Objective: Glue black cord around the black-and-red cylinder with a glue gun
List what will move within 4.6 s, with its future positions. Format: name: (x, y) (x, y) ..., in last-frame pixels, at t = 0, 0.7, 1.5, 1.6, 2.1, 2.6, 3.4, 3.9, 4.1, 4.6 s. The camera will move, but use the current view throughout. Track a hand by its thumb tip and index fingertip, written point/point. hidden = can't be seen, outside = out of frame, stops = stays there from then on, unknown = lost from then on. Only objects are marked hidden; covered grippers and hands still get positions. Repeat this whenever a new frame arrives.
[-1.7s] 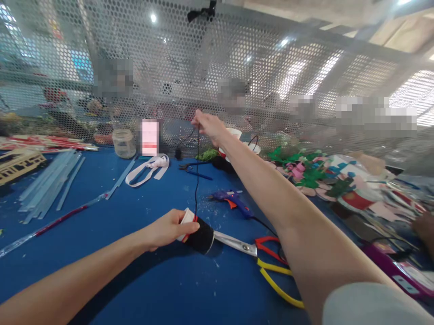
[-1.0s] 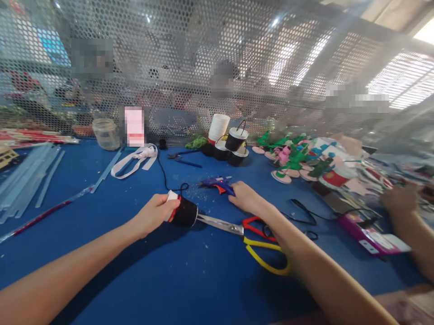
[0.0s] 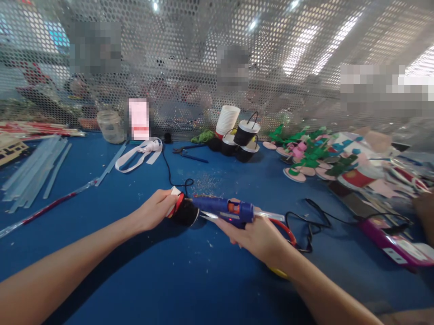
blue hot glue gun: (227, 209) (219, 223) (221, 221) (221, 222) (223, 219) (226, 208) (224, 216) (214, 235) (215, 235) (224, 218)
right hand: (218, 221)/(224, 225) (217, 230)/(225, 238) (218, 228)/(229, 237) (218, 227)/(228, 236) (220, 228)/(216, 229) (225, 229)/(214, 229) (219, 222)/(224, 230) (219, 244)/(218, 242) (218, 241)/(219, 241) (218, 226)/(225, 231)

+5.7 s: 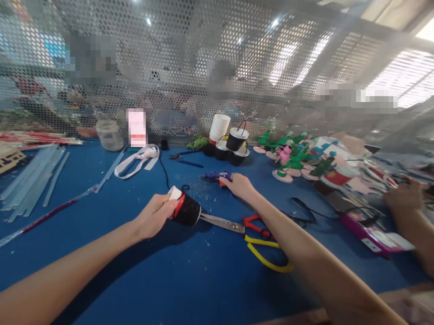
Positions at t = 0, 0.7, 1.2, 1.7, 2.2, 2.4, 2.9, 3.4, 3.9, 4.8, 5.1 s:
black-and-red wrapped paper cup: (185, 208) (190, 215) (188, 217) (193, 220) (195, 221) (195, 221) (194, 221) (188, 207) (189, 210) (187, 213) (186, 213)
black cord: (166, 176) (173, 176) (189, 171) (188, 178) (183, 181) (181, 180) (180, 179) (175, 174) stops
left hand: (177, 201)/(169, 213) (182, 209)/(172, 221) (183, 203)/(181, 217) (185, 208)/(178, 223) (186, 210)/(172, 224) (184, 210)/(170, 225) (184, 211)/(170, 226) (179, 202)/(174, 219) (188, 211)/(189, 212) (183, 205)/(175, 219) (180, 205)/(173, 219)
right hand: (219, 179)/(226, 186) (188, 187)/(186, 190) (201, 182)/(200, 184) (200, 181)/(200, 186) (193, 187)/(198, 195) (191, 191)/(195, 199) (189, 194)/(194, 204) (197, 185)/(185, 201) (189, 228)/(185, 196) (230, 187)/(229, 186) (226, 184)/(228, 177)

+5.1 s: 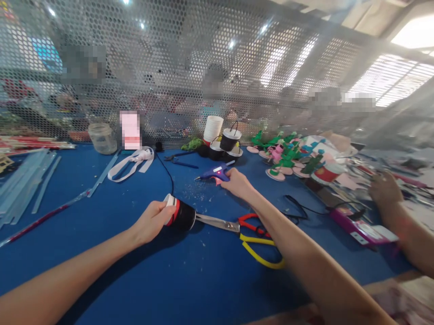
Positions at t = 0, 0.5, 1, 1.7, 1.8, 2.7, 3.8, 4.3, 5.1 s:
blue hot glue gun: (217, 173) (214, 201) (209, 213) (207, 222) (205, 227) (210, 213) (211, 213) (213, 203) (215, 206)
right hand: (221, 184)/(222, 177) (209, 213)/(210, 208) (209, 222)/(210, 223) (212, 229)/(212, 232) (212, 231)/(211, 234) (211, 225)/(211, 226) (212, 219)/(213, 225) (211, 218)/(220, 225) (209, 216)/(221, 225)

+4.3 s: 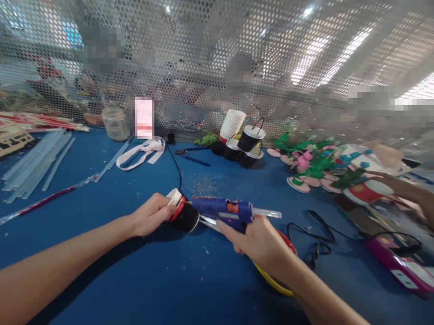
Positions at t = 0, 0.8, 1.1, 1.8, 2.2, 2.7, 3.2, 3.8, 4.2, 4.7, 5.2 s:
black-and-red wrapped paper cup: (183, 212) (184, 213) (183, 212) (182, 209) (184, 211) (183, 209) (188, 216) (188, 218) (186, 219) (193, 222) (193, 224)
blue hot glue gun: (225, 209) (227, 213) (225, 216) (218, 228) (220, 205) (229, 178) (230, 184) stops
black cord: (179, 171) (179, 171) (179, 171) (179, 171) (179, 171) (179, 171) (176, 172) (191, 170) (192, 171) (190, 176) (187, 174)
left hand: (177, 206)/(165, 220) (177, 206)/(165, 220) (177, 205)/(166, 219) (178, 202)/(166, 216) (176, 204)/(165, 217) (176, 202)/(163, 215) (180, 211)/(166, 225) (184, 200)/(176, 216) (184, 196)/(182, 217) (184, 205)/(165, 223) (181, 214)/(162, 229)
right hand: (219, 225)/(228, 234) (218, 222)/(230, 235) (220, 226)/(222, 229) (220, 236)/(220, 239) (215, 216)/(219, 223) (228, 181)/(232, 192) (192, 180)/(185, 201) (207, 175)/(205, 182) (211, 174)/(209, 181) (202, 178)/(202, 187) (191, 190)/(192, 198)

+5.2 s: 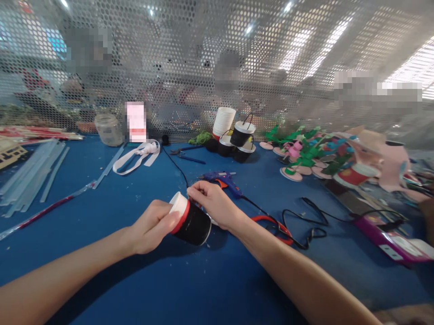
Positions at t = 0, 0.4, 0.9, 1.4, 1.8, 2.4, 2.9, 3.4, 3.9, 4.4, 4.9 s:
black-and-red wrapped paper cup: (191, 220) (191, 223) (187, 206) (187, 209) (186, 211) (184, 206) (181, 209) (181, 210) (178, 209) (181, 207) (182, 213)
blue hot glue gun: (224, 180) (224, 180) (224, 180) (224, 180) (224, 180) (226, 167) (215, 194) (213, 203) (205, 217) (201, 227) (210, 212)
black cord: (183, 174) (183, 174) (172, 172) stops
left hand: (178, 212)/(162, 228) (179, 214)/(163, 229) (178, 201)/(176, 216) (185, 214)/(181, 217) (186, 212)/(182, 218) (184, 211)/(184, 214) (181, 201)/(172, 215) (177, 199)/(171, 214) (178, 198)/(169, 213) (178, 199)/(171, 214) (177, 203)/(166, 218)
right hand: (188, 189)/(189, 197) (184, 196)/(185, 204) (191, 210)/(182, 195) (187, 227)/(177, 195) (216, 180)/(213, 170) (224, 184)/(225, 177) (214, 207)/(220, 214) (212, 216)/(226, 227) (211, 225)/(218, 232) (214, 229)/(219, 237) (212, 223)/(219, 231)

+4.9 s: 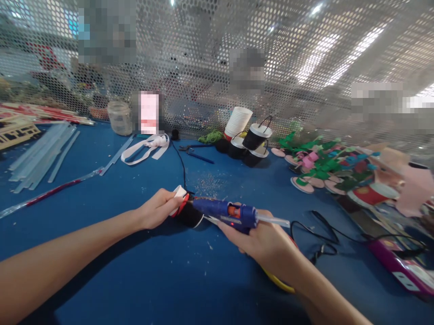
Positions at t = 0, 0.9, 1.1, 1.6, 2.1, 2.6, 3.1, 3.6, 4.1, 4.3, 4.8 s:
black-and-red wrapped paper cup: (188, 209) (189, 209) (189, 209) (187, 206) (189, 203) (188, 207) (189, 206) (189, 206) (196, 215) (198, 216) (196, 218)
blue hot glue gun: (229, 212) (229, 203) (230, 206) (223, 222) (216, 231) (226, 216) (241, 174) (226, 176) (235, 178) (235, 178) hidden
black cord: (183, 166) (183, 166) (183, 166) (183, 166) (183, 166) (183, 166) (183, 166) (183, 166) (186, 169) (198, 166) (204, 163)
left hand: (184, 198)/(171, 212) (184, 200)/(172, 217) (184, 200)/(171, 216) (185, 196)/(174, 209) (185, 194)/(178, 208) (185, 194)/(177, 209) (182, 194)/(174, 209) (184, 200)/(170, 215) (188, 210)/(174, 224) (190, 203)/(176, 220) (194, 199)/(186, 219)
right hand: (220, 223)/(227, 232) (222, 218)/(239, 232) (224, 219)/(242, 234) (221, 228)/(228, 236) (223, 236)/(228, 243) (221, 222)/(227, 230) (237, 185)/(240, 185) (222, 174)/(225, 183) (194, 184)/(193, 190) (208, 173)/(207, 185) (219, 165)/(216, 180)

